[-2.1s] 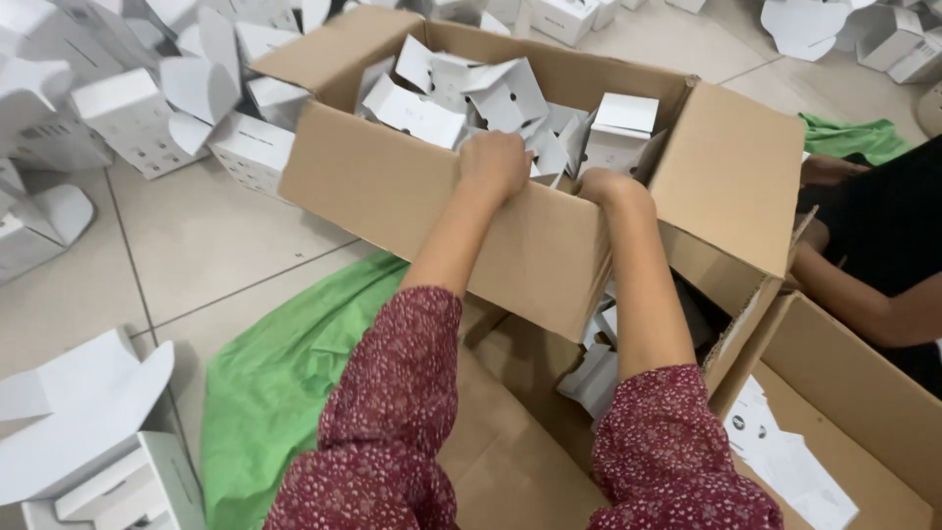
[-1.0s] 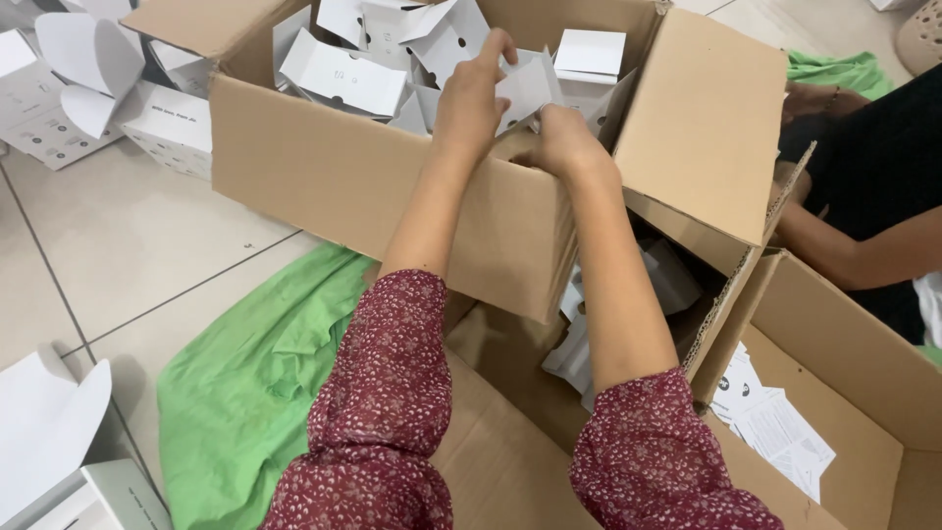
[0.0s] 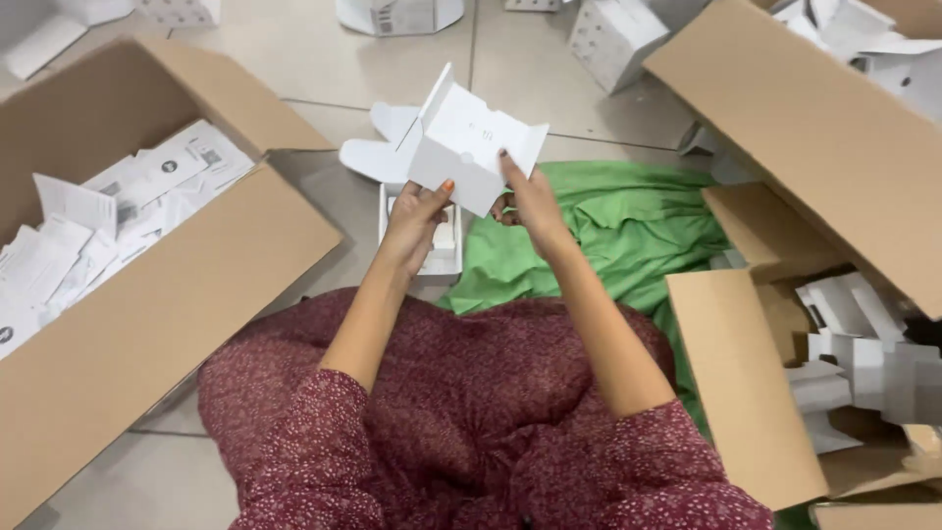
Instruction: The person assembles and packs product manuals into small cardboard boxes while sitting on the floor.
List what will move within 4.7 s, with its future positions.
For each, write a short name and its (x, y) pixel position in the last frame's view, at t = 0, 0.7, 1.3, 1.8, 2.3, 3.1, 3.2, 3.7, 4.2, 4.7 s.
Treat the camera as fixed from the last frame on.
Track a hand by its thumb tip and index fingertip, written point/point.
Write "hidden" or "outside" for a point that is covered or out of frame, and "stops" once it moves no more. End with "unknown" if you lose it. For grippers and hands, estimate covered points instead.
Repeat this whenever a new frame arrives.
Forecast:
white cardboard insert with round hole: (474, 144) (411, 215) (403, 216) (394, 207) (392, 218) (390, 205) stops
white Jio product box with hinged lid: (421, 233) (421, 233) (421, 233) (442, 231) (439, 232) (428, 226) (426, 225) (412, 217) (408, 233) (408, 218)
left hand: (453, 186)/(445, 173) (394, 226)/(382, 206) (383, 238)/(372, 202) (378, 238)/(371, 195) (389, 237)/(388, 206) (385, 243)/(380, 207) (384, 239)/(380, 206) (364, 150)/(338, 152) (365, 143)/(358, 131) (381, 221)/(370, 196)
right hand: (507, 155)/(494, 181) (457, 231)/(467, 201) (451, 224)/(460, 196) (453, 225)/(454, 199) (446, 231)/(443, 218) (445, 240)/(458, 205) (444, 245)/(455, 209) (498, 148)/(525, 147) (479, 147)/(491, 117) (452, 222)/(453, 223)

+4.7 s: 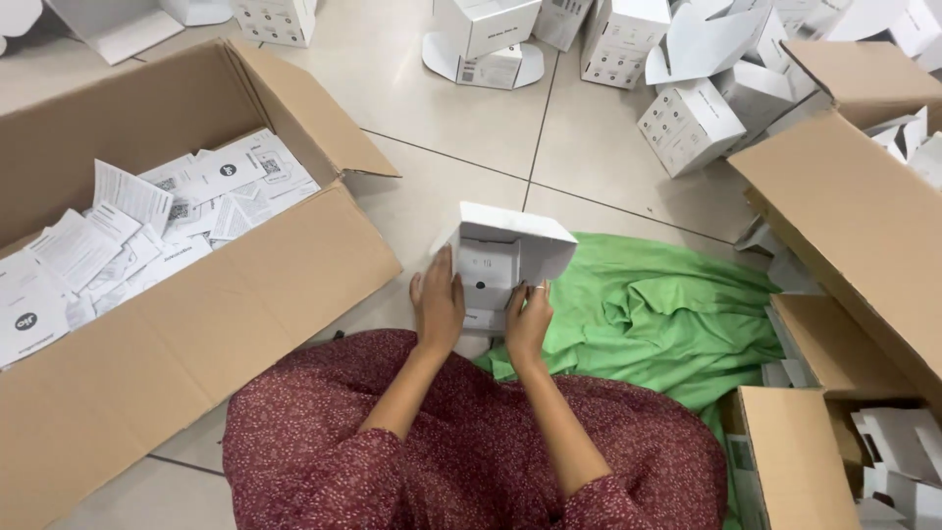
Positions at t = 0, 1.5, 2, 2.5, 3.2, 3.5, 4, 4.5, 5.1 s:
white Jio product box with hinged lid: (489, 280) (501, 278) (495, 281) (483, 278) (467, 262) (436, 241) (436, 241) (404, 224) (268, 315)
large brown carton of manuals: (162, 265) (162, 265) (162, 265) (162, 265) (162, 265) (169, 268) (133, 237) stops
left hand: (455, 276)/(447, 249) (480, 278)/(452, 242) (469, 271)/(450, 248) (458, 290)/(439, 265) (465, 326)/(468, 292) (398, 244)/(370, 219) (396, 262)/(389, 217) (397, 297)/(426, 287) (399, 171)/(406, 131)
right hand: (524, 285)/(526, 287) (567, 280)/(577, 261) (513, 286)/(535, 265) (506, 300)/(528, 276) (506, 319)/(516, 276) (486, 311)/(496, 261) (469, 285)/(475, 244) (459, 312)/(444, 278) (404, 175)/(395, 145)

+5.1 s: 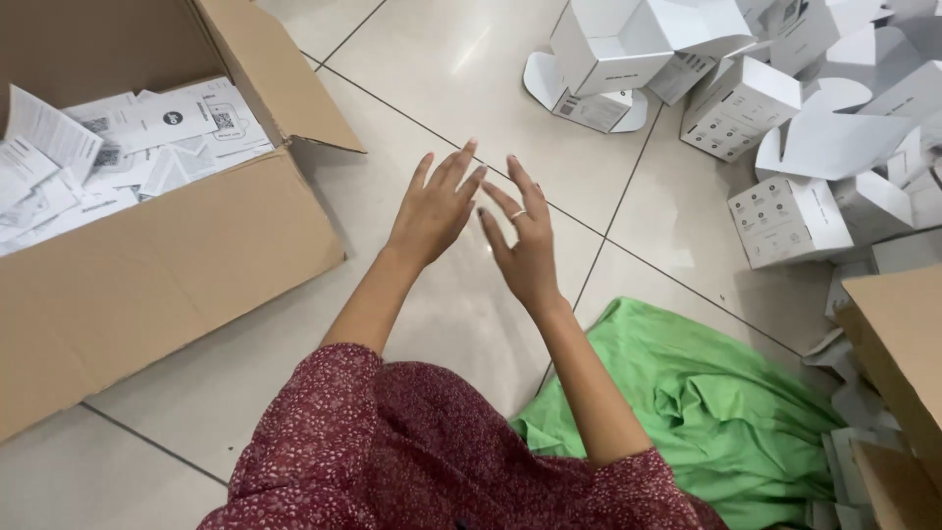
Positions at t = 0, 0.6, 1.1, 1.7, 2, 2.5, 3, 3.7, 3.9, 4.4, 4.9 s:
white Jio product box with hinged lid: (294, 326) (136, 382) (136, 382) (136, 382) (136, 382) (136, 382) (136, 382) hidden hidden hidden hidden
white Jio product box with hinged lid: (611, 49) (611, 49) (611, 49) (611, 49) (611, 49) (613, 274) (536, 292) stops
folded Jio manual with QR code: hidden hidden hidden hidden hidden hidden hidden (282, 162) (282, 162) (255, 151) (266, 157)
left hand: (468, 204)/(487, 166) (656, 350)/(665, 301) (725, 458)/(743, 408) (582, 211)/(584, 172) (597, 133)/(589, 135) (604, 325)/(623, 306) (485, 299)/(501, 262) (286, 219)/(274, 238) (240, 181)/(247, 176) (285, 184)/(285, 159) (282, 163)/(268, 146)
right hand: (480, 217)/(481, 185) (680, 364)/(684, 339) (769, 475)/(790, 452) (588, 360)/(625, 336) (590, 368)/(626, 341) (594, 383)/(620, 354) (569, 378)/(583, 349) (340, 212)/(326, 190) (316, 227)/(325, 197) (291, 232)/(299, 205) (296, 207)/(303, 198)

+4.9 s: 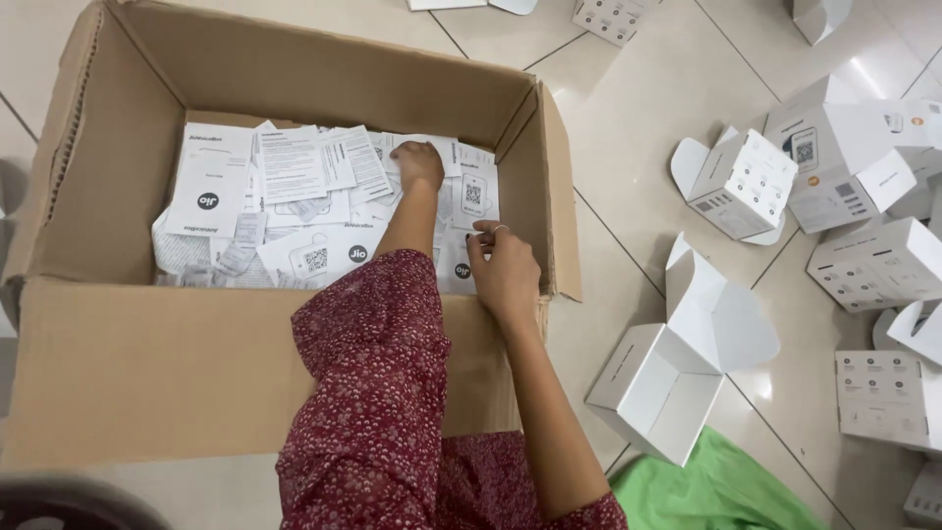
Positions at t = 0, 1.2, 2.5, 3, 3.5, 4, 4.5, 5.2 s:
folded Jio manual with QR code: (419, 153) (507, 216) (510, 211) (519, 206) (527, 209) (523, 212) (524, 209) (490, 214)
white leaflet with QR code: hidden hidden hidden hidden (455, 125) (437, 132) stops
left hand: (431, 162)/(424, 141) (468, 188)/(469, 175) (375, 203)/(367, 171) (432, 272)/(467, 225) (336, 119)/(341, 121) (446, 300)/(475, 253) (353, 201)/(362, 197) (456, 183)/(462, 184)
right hand: (473, 238)/(478, 228) (518, 220)/(517, 220) (500, 230)/(512, 218) (512, 230)/(525, 211) (514, 233)/(529, 217) (511, 238)/(523, 221) (511, 236)/(530, 218) (496, 232)/(510, 213)

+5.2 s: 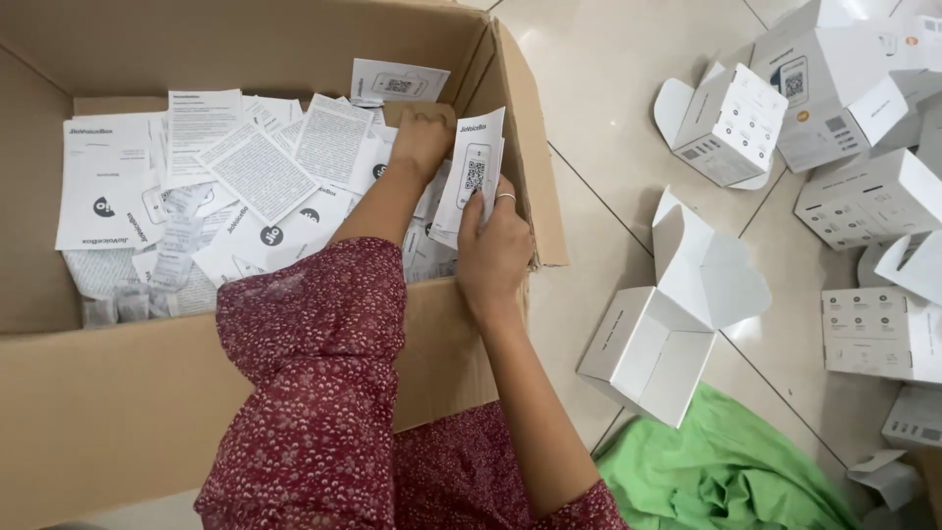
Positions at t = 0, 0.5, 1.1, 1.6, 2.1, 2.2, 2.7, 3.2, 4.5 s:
white Jio product box with hinged lid: (648, 355) (648, 355) (648, 355) (642, 354) (606, 332) stops
folded Jio manual with QR code: (473, 177) (472, 165) (674, 347) (611, 347) stops
small white paper slip: hidden (450, 149) (719, 401) hidden hidden hidden hidden hidden hidden
left hand: (435, 145)/(441, 146) (469, 152)/(459, 133) (720, 398)/(719, 356) (657, 424)/(660, 421) outside outside outside outside outside
right hand: (477, 196)/(490, 175) (497, 195)/(503, 179) (745, 404)/(780, 396) (689, 451)/(682, 446) outside outside outside outside outside

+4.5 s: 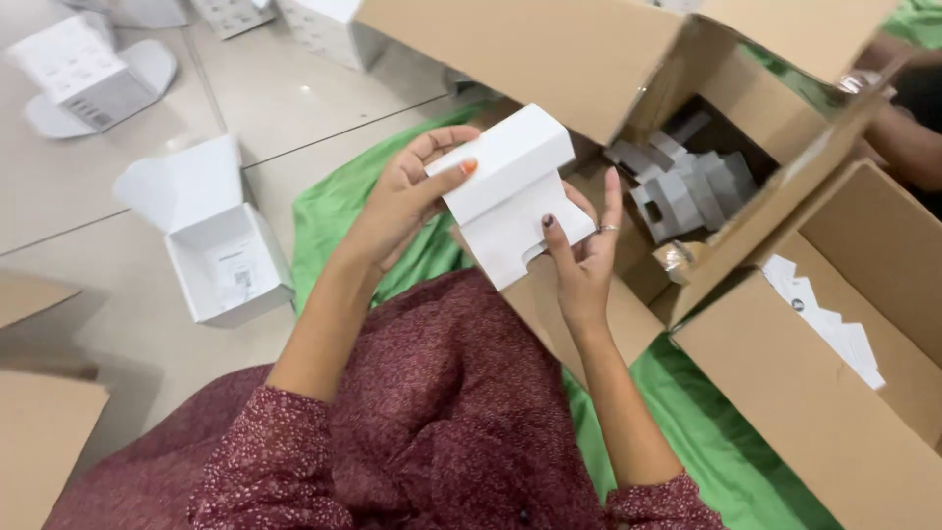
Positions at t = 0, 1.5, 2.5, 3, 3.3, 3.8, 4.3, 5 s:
white Jio product box with hinged lid: (228, 266) (257, 241) (233, 257) (221, 263) (208, 260) stops
white folded cardboard insert with slot: (511, 191) (201, 259) stops
left hand: (468, 165)/(471, 136) (198, 295)/(202, 287) (195, 308)/(183, 299) (202, 307)/(200, 306) (200, 300)/(192, 291) (221, 293)/(199, 279) (214, 294)/(204, 291) (217, 291)/(210, 304)
right hand: (557, 218)/(624, 171) (242, 268)/(231, 254) (245, 281)/(233, 273) (246, 282)/(229, 273) (235, 266)/(226, 265) (232, 267)/(217, 262) (233, 267)/(224, 264) (214, 263)/(232, 266)

